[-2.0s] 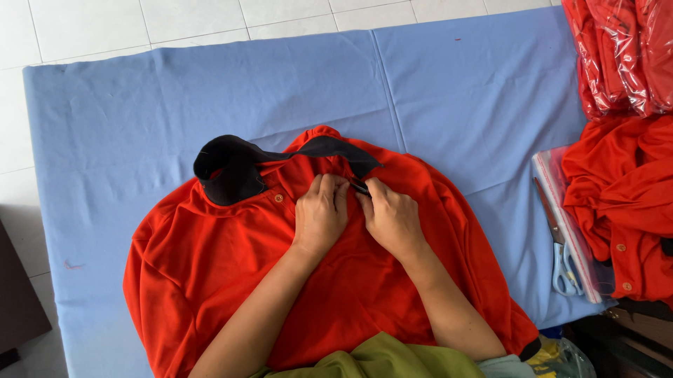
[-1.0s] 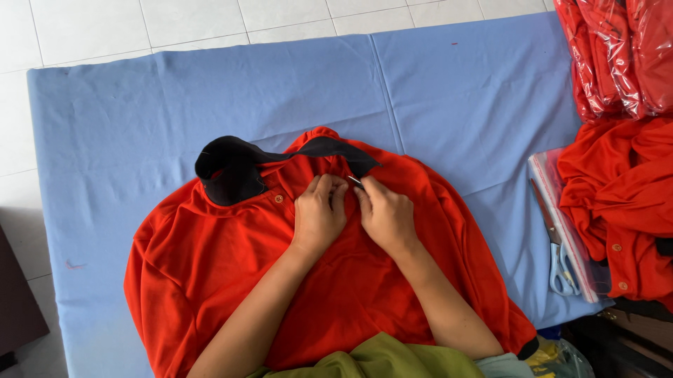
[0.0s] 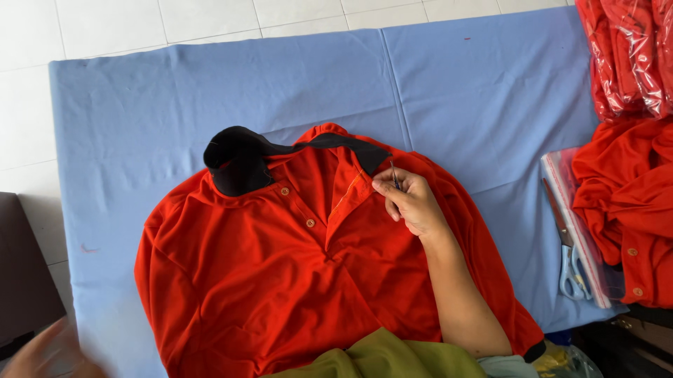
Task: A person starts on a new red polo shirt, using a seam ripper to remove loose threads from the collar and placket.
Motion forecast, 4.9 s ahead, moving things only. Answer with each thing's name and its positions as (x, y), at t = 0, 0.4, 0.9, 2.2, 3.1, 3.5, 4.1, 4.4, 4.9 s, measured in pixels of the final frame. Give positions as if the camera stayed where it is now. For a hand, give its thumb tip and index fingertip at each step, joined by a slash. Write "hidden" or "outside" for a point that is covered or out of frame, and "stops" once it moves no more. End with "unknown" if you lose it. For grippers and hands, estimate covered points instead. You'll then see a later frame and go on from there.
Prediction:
small black thread snips: (395, 178) (402, 175) (398, 182) (379, 199) (404, 193) (405, 190) (340, 214) (336, 221) (325, 224)
right hand: (378, 190)/(375, 189) (382, 190)/(381, 189) (378, 190)/(377, 188) (379, 214)/(385, 214) (390, 203)/(397, 208) (386, 195)/(413, 206) (334, 224)/(334, 216) (332, 234)/(336, 227) (320, 237)/(334, 234)

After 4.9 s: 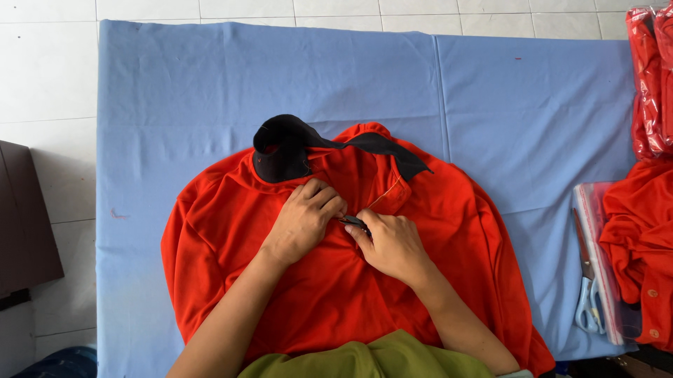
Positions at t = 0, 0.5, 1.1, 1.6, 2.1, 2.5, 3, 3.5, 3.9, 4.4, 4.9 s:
small black thread snips: (355, 222) (355, 225) (375, 214) (370, 214) (327, 189) (330, 188) (359, 172) (356, 173) (353, 171) (358, 173) (358, 184)
left hand: (346, 216)/(336, 217) (338, 207)/(336, 214) (326, 206)/(315, 196) (310, 194)/(308, 194) (314, 190)/(310, 192) (306, 186)/(304, 188) (259, 202)/(273, 213) (28, 250)/(31, 229) (313, 189)/(310, 185) (311, 187)/(313, 188) (306, 180)/(306, 182)
right hand: (350, 234)/(362, 233) (350, 235)/(360, 234) (364, 218)/(365, 230) (359, 218)/(360, 226) (326, 203)/(336, 202) (332, 194)/(339, 200) (360, 178)/(355, 188) (355, 180)/(356, 195) (355, 182)/(354, 195) (354, 182)/(352, 195) (343, 188)/(349, 184)

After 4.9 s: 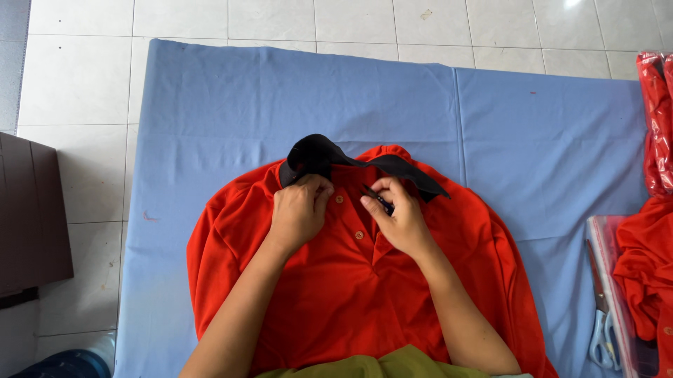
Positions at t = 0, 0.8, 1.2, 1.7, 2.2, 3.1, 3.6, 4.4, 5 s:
red polo shirt with black collar: (363, 266) (362, 265) (360, 263) (361, 263) (360, 263) (362, 267) (369, 275) (368, 300) (375, 296)
small black thread snips: (380, 201) (350, 202) (350, 200) (355, 201) (353, 200) (355, 210) (309, 285) (307, 315) (313, 308)
left hand: (330, 194)/(330, 196) (332, 194)/(330, 196) (330, 192)/(329, 194) (325, 189)/(323, 188) (321, 185)/(320, 186) (335, 176)/(331, 176) (247, 217)/(255, 223) (315, 263)/(264, 228) (238, 215)/(242, 211)
right hand: (365, 203)/(371, 200) (344, 210)/(353, 208) (343, 211)/(351, 205) (345, 208)/(355, 207) (345, 211)/(354, 205) (337, 221)/(352, 204) (322, 272)/(311, 275) (320, 305)/(308, 294) (330, 301)/(306, 286)

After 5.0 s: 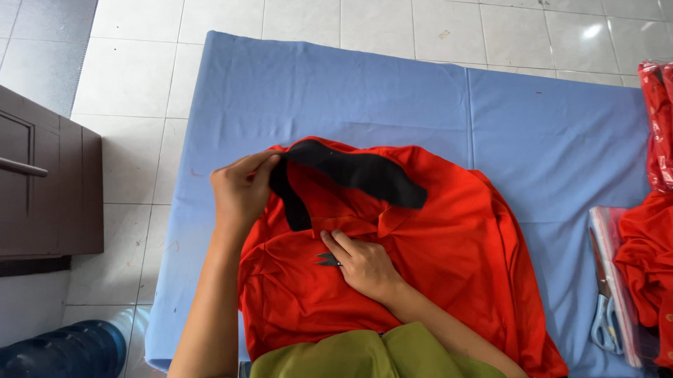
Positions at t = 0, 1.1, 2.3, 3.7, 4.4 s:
red polo shirt with black collar: (387, 247) (366, 251) (350, 244) (356, 241) (362, 257)
small black thread snips: (330, 259) (340, 186) (308, 201) (324, 186) (297, 300)
left hand: (275, 164)/(279, 160) (260, 233)/(246, 216) (110, 256)/(49, 261) (99, 268)/(114, 286) (269, 245)/(277, 246)
right hand: (346, 255)/(325, 240) (335, 203)/(337, 185) (297, 200)/(303, 188) (316, 193)/(310, 182) (277, 312)/(279, 312)

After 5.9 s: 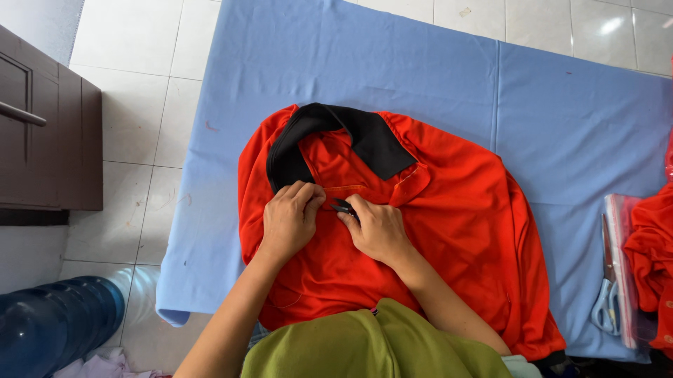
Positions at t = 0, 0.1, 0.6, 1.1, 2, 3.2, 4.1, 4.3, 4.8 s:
small black thread snips: (345, 208) (344, 205) (338, 207) (333, 202) (388, 214) (436, 190) (435, 190) (439, 191) (417, 208)
left hand: (324, 202)/(322, 208) (324, 205)/(322, 210) (321, 203)/(319, 211) (321, 205)/(319, 213) (299, 307)/(293, 296) (155, 338)/(169, 333) (180, 310)/(190, 304) (83, 334)/(58, 357) (344, 225)/(347, 208)
right hand: (342, 220)/(349, 215) (343, 219)/(350, 214) (339, 219)/(346, 216) (336, 214)/(342, 211) (386, 191)/(378, 199) (443, 184)/(431, 190) (442, 184)/(431, 191) (445, 187)/(433, 193) (394, 211)/(408, 188)

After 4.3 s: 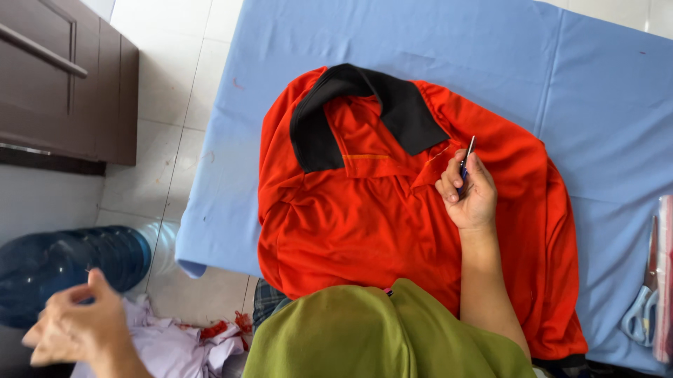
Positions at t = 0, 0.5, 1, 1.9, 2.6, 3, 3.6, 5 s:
small black thread snips: (466, 165) (440, 181) (437, 171) (384, 219) (403, 214) (407, 213) (410, 214) (371, 225)
left hand: (106, 270)/(84, 287) (360, 190)/(364, 171) (358, 172)/(367, 167) (351, 221)/(349, 221) (376, 227)/(367, 232) (356, 219)/(356, 225) (366, 220)/(365, 225) (357, 225)/(352, 229)
right hand: (473, 161)/(460, 166) (415, 183)/(433, 160) (434, 184)/(434, 165) (378, 229)/(379, 228) (395, 223)/(392, 234) (401, 224)/(396, 233) (403, 225)/(398, 234) (367, 238)/(378, 240)

